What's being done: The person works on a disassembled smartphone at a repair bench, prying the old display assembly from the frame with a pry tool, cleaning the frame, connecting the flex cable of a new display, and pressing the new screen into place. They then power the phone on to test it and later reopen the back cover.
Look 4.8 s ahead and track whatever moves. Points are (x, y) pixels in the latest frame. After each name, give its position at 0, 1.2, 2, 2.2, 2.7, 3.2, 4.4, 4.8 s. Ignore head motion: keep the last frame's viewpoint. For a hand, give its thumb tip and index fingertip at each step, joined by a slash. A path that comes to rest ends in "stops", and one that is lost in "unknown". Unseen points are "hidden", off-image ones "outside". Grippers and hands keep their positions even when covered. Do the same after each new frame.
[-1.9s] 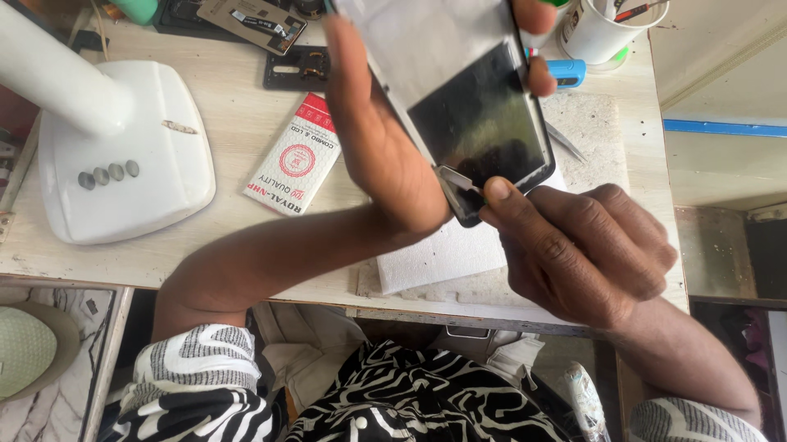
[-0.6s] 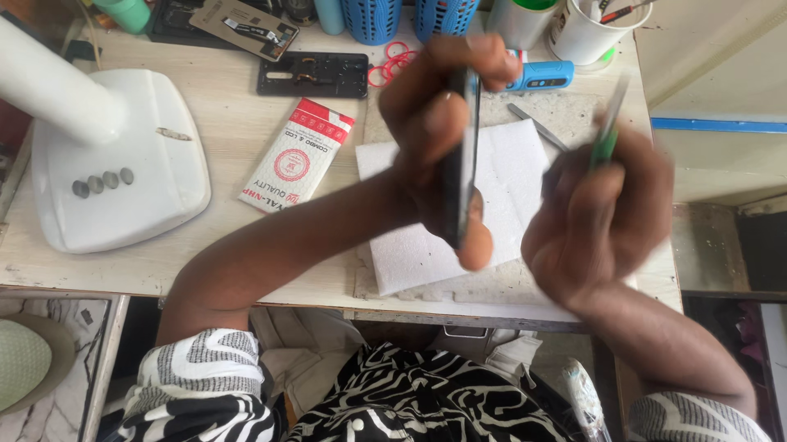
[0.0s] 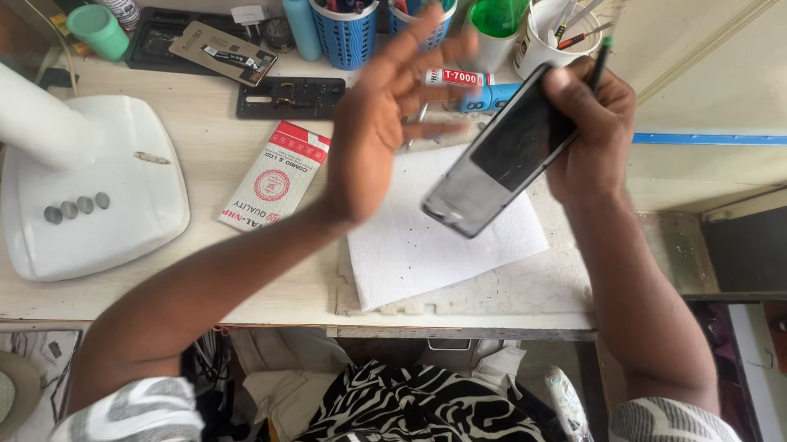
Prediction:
smartphone body frame: (504, 150) (388, 166) (432, 204) (435, 170) (451, 203) (438, 206) stops
green-handled blade tool: (600, 64) (507, 120) (501, 114) stops
red and white LCD package sleeve: (274, 179) (274, 179) (274, 179) (274, 179) (274, 179) (285, 188) (477, 64) (469, 82)
left hand: (385, 90)/(432, 34) (378, 136)/(386, 145) (413, 196)/(418, 176) (413, 172)/(410, 146) (383, 199)/(406, 143) (313, 195)/(274, 164) (438, 111)/(409, 15) (383, 81)/(437, 100)
right hand: (556, 80)/(554, 95) (496, 133)/(506, 147) (475, 150)/(474, 129) (452, 158)/(439, 152) (452, 187)/(434, 169) (437, 176)/(428, 164) (504, 92)/(495, 84) (511, 78)/(510, 73)

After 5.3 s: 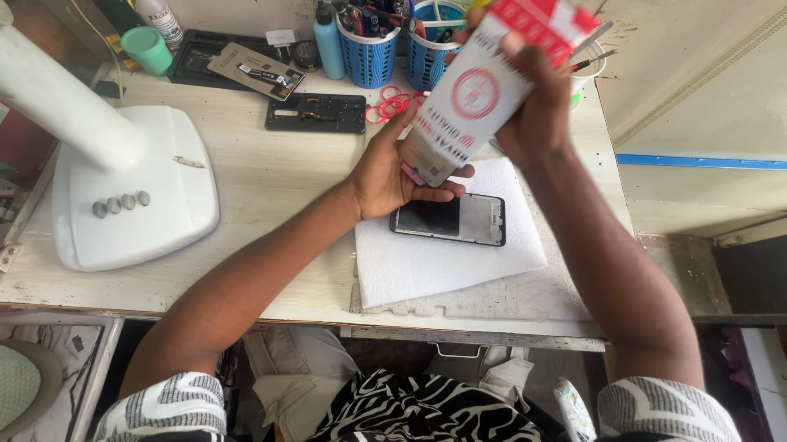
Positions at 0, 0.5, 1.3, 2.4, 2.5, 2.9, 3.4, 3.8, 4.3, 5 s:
smartphone body frame: (449, 217) (449, 217) (449, 217) (449, 217) (449, 217) (449, 220) (459, 194) (451, 152) (416, 123) (422, 124)
red and white LCD package sleeve: (494, 83) (662, 30) (539, 172) stops
replacement display with flex cable: (425, 165) (448, 96) (453, 105) (469, 170) (469, 173) (521, 100) (525, 95) (602, 94) (601, 103) (561, 110)
left hand: (404, 102)/(463, 138) (395, 89)/(440, 113) (406, 102)/(443, 116) (442, 160)/(439, 152) (446, 170)/(441, 158) (404, 255)/(430, 178) (431, 224)/(457, 140) (428, 180)/(439, 100) (381, 148)/(395, 64) (394, 153)/(403, 74)
right hand: (509, 49)/(488, 14) outside (523, 132)/(541, 82) (532, 159)/(479, 176) (525, 171)/(476, 188) (578, 135)/(511, 141) (564, 126)/(510, 119) (625, 126)/(575, 96) (600, 172)/(585, 99) (572, 182)/(574, 86)

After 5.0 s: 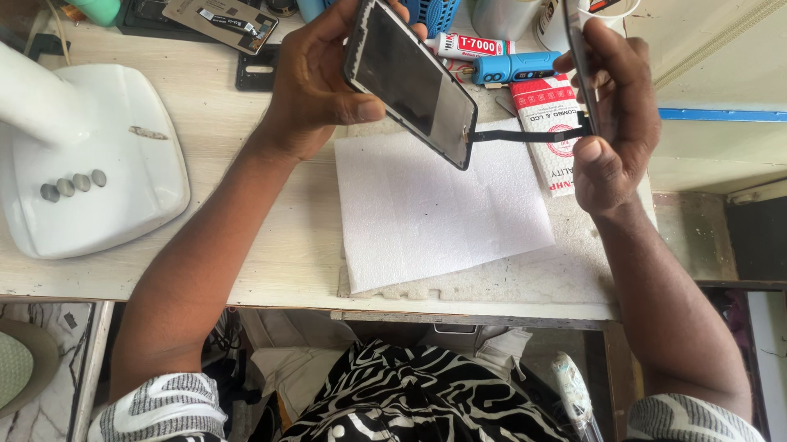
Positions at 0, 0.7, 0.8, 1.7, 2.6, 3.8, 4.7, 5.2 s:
smartphone body frame: (413, 83) (437, 92) (442, 91) (445, 134) (442, 97) (447, 110) (451, 120) (457, 124)
replacement display with flex cable: (580, 61) (520, 67) (509, 70) (452, 95) (446, 83) (435, 21) (442, 32) (449, 37)
left hand: (382, 119)/(392, 18) (412, 131)/(411, 12) (417, 132)/(413, 15) (423, 145)/(420, 23) (382, 67)/(399, 30) (428, 122)/(442, 99) (429, 118)/(449, 107) (438, 116)/(457, 102)
right hand: (587, 150)/(598, 30) (534, 159)/(554, 48) (515, 160)/(542, 54) (472, 179)/(480, 86) (484, 132)/(495, 107) (458, 179)/(469, 132) (459, 189)/(468, 135) (463, 167)/(466, 131)

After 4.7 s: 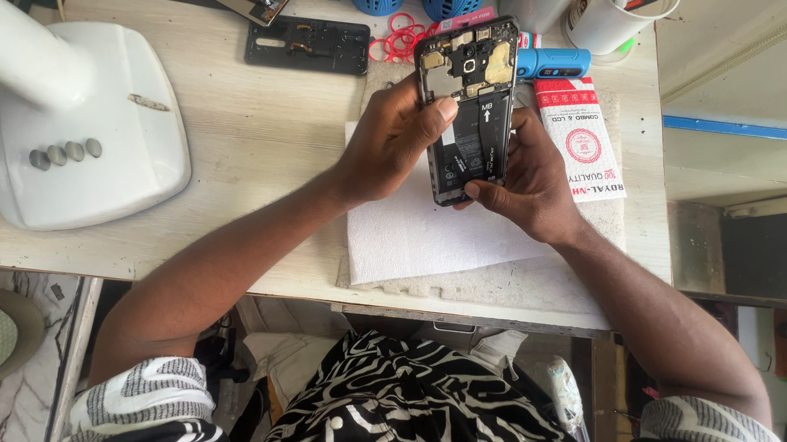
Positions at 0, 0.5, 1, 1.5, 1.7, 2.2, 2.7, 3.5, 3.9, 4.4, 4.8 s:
smartphone body frame: (469, 113) (473, 118) (499, 133) (508, 136) (514, 139) (516, 137) (522, 138) (524, 146) (507, 146) (510, 142) (516, 143)
left hand: (446, 110)/(467, 99) (455, 108)/(475, 94) (474, 153)/(483, 100) (486, 163)/(496, 110) (489, 168)/(502, 117) (486, 173)/(503, 121) (486, 164)/(505, 132) (493, 175)/(508, 138) (479, 158)/(487, 130) (483, 156)/(486, 135) (487, 159)/(493, 137)
right hand: (469, 185)/(483, 130) (474, 163)/(481, 125) (500, 158)/(522, 102) (492, 147)/(528, 96) (498, 148)/(532, 103) (493, 150)/(530, 100) (501, 151)/(532, 107) (503, 164)/(531, 127) (497, 177)/(517, 106) (498, 152)/(517, 109) (499, 152)/(524, 114)

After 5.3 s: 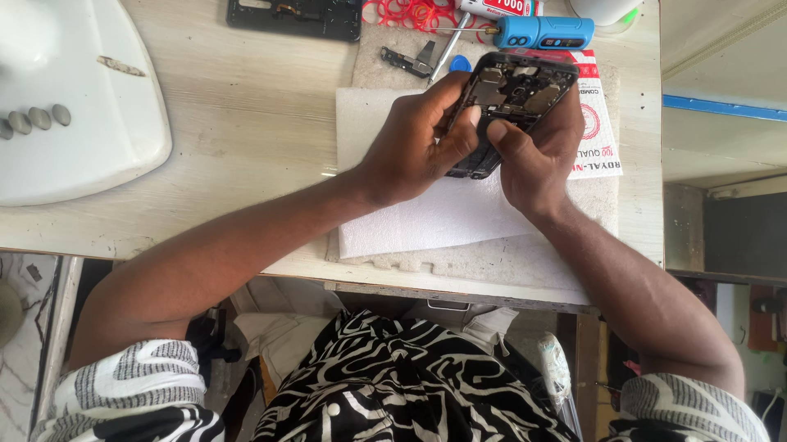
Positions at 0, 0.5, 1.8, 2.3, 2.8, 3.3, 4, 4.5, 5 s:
smartphone body frame: (507, 112) (509, 114) (498, 114) (502, 114) (454, 57) (465, 86) (425, 122) stops
replacement display with flex cable: hidden hidden hidden hidden hidden (445, 86) (421, 123) stops
metal tweezers: hidden hidden hidden hidden hidden hidden hidden (538, 62) (492, 37)
left hand: (479, 119)/(488, 94) (485, 131)/(487, 104) (468, 123)/(485, 108) (478, 134)/(484, 103) (431, 38)/(444, 11) (444, 90)/(449, 46) (415, 133)/(412, 114) (419, 126)/(419, 103) (418, 118)/(417, 99)
right hand: (497, 128)/(523, 75) (496, 124)/(527, 82) (494, 126)/(512, 83) (490, 122)/(515, 83) (427, 146)/(516, 29) (443, 168)/(426, 102) (523, 84)/(531, 77) (539, 9)/(542, 19) (481, 63)/(498, 54)

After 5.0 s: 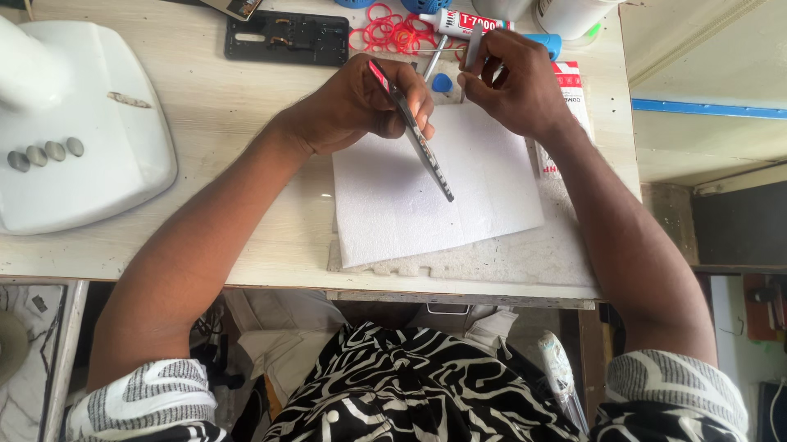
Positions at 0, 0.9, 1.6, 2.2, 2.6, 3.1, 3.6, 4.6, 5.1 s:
smartphone body frame: (414, 130) (426, 115) (429, 115) (432, 115) (431, 114) (432, 111) (433, 113) (441, 114) (440, 113)
replacement display with flex cable: (411, 131) (413, 117) (415, 117) (418, 117) stops
metal tweezers: (472, 55) (501, 77) (500, 76) (501, 76) (499, 75) (505, 69) hidden hidden hidden
left hand: (408, 132)/(406, 115) (403, 96)/(410, 77) (406, 92)/(409, 84) (408, 92)/(411, 84) (404, 96)/(412, 85) (403, 92)/(408, 85) (404, 90)/(410, 86) (414, 100)/(421, 85) (414, 101)/(421, 86)
right hand: (464, 79)/(479, 70) (487, 83)/(484, 76) (490, 75)/(484, 70) (496, 76)/(487, 68) (492, 75)/(483, 67) (502, 86)/(461, 58) (445, 119)/(448, 109) (457, 123)/(455, 110) (456, 122)/(455, 112)

